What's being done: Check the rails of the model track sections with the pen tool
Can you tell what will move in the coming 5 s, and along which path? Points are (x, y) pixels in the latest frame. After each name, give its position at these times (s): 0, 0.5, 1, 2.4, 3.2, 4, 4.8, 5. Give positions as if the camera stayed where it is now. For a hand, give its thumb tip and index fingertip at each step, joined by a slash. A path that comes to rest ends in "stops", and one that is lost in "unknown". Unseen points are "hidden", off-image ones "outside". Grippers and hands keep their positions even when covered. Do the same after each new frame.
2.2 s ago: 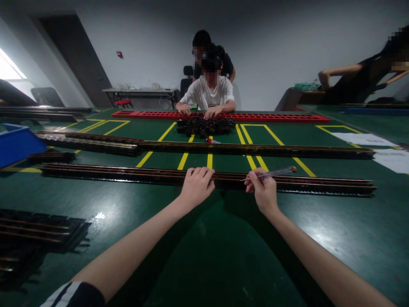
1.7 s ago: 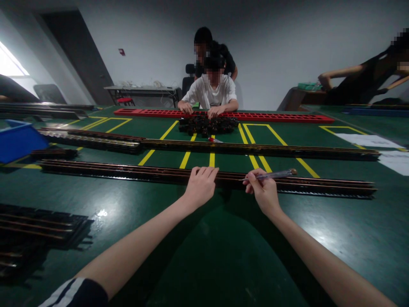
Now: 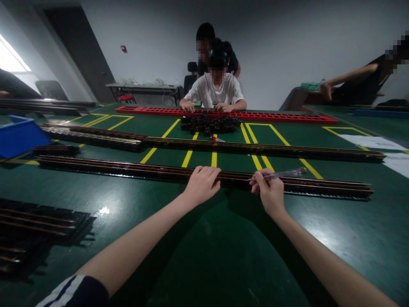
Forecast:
clear pen tool: (280, 175) (280, 175) (278, 175) (272, 173) (266, 172) (250, 176) (260, 177) (262, 178)
long black model track section: (201, 177) (200, 177) (199, 177) (196, 176) (188, 178) (176, 178) stops
left hand: (220, 180)/(222, 171) (221, 180)/(221, 171) (220, 178)/(220, 171) (214, 177)/(213, 170) (212, 179)/(210, 171) (198, 179)/(203, 170) (211, 180)/(208, 174) (210, 180)/(210, 172)
right hand: (255, 171)/(254, 178) (255, 171)/(254, 178) (253, 172)/(252, 178) (247, 173)/(247, 178) (242, 174)/(242, 177) (228, 176)/(227, 180) (236, 178)/(236, 181) (238, 178)/(237, 181)

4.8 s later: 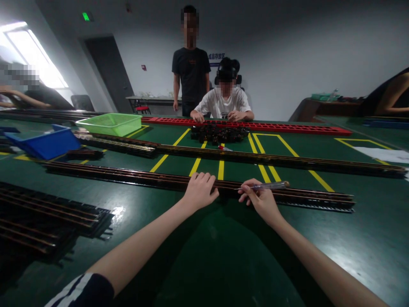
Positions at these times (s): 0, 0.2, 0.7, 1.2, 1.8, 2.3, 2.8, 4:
clear pen tool: (265, 186) (267, 187) (274, 187) stops
long black model track section: (187, 183) (187, 184) (184, 183) (181, 183) (180, 184) (172, 181) stops
right hand: (242, 185)/(242, 189) (243, 185)/(243, 189) (249, 184)/(249, 190) stops

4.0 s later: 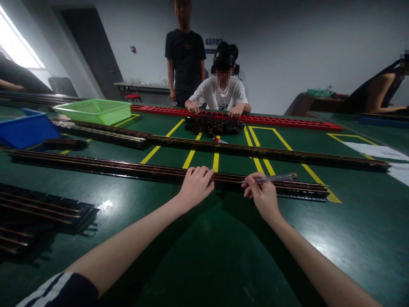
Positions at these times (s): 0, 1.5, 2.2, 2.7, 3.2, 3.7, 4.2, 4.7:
clear pen tool: (271, 179) (269, 179) (276, 179) (273, 178) (273, 177) (274, 177) stops
long black model track section: (162, 174) (150, 172) stops
right hand: (246, 176)/(246, 182) (245, 176)/(245, 181) (252, 174)/(250, 181) (247, 175)/(249, 180) (247, 176)/(248, 180) (250, 174)/(249, 181) stops

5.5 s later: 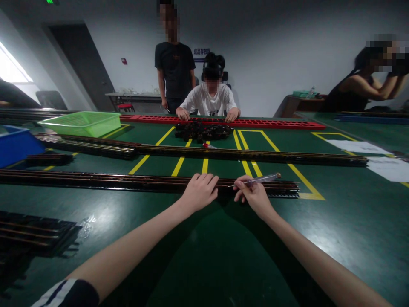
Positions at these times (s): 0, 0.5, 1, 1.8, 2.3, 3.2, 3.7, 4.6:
clear pen tool: (257, 181) (261, 178) (264, 180) (263, 180) (263, 180) (269, 180) stops
right hand: (236, 181)/(236, 186) (239, 179)/(239, 185) (242, 179)/(242, 184) (240, 180)/(240, 184) (239, 179)/(240, 184) (246, 176)/(245, 182) stops

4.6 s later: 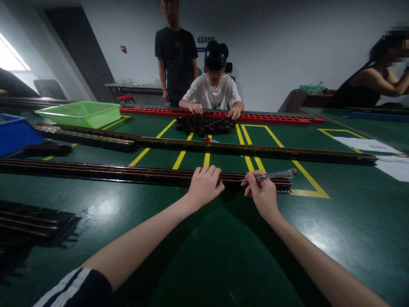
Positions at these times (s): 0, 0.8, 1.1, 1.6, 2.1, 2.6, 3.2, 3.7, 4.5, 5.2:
clear pen tool: (270, 176) (272, 175) (272, 175) (277, 174) (274, 174) (275, 173) (274, 174) (276, 174) stops
long black model track section: (124, 174) (116, 174) (117, 174) (116, 174) (116, 174) (116, 174) (113, 174) (108, 173) stops
right hand: (246, 173)/(245, 180) (248, 173)/(247, 179) (249, 172)/(248, 178) (254, 171)/(253, 178) (249, 173)/(250, 179) (249, 173)/(249, 179) (250, 173)/(250, 179) (251, 173)/(250, 178) (256, 171)/(255, 178) (255, 172)/(254, 179)

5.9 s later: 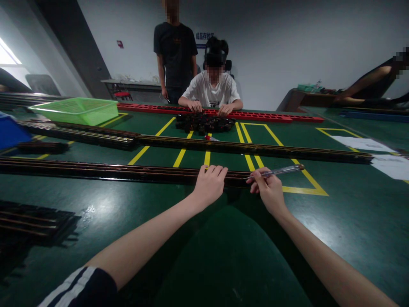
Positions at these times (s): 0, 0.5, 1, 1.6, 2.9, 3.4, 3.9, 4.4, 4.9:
clear pen tool: (277, 171) (283, 173) (286, 174) (292, 174) (296, 172) (296, 172) (295, 172) (298, 173) (303, 172)
right hand: (253, 171)/(252, 177) (257, 171)/(256, 177) (261, 170)/(259, 177) (267, 170)/(264, 176) (272, 169)/(270, 176) (271, 169)/(269, 177) (273, 170)/(271, 178) (275, 169)/(272, 177) (281, 168)/(278, 176)

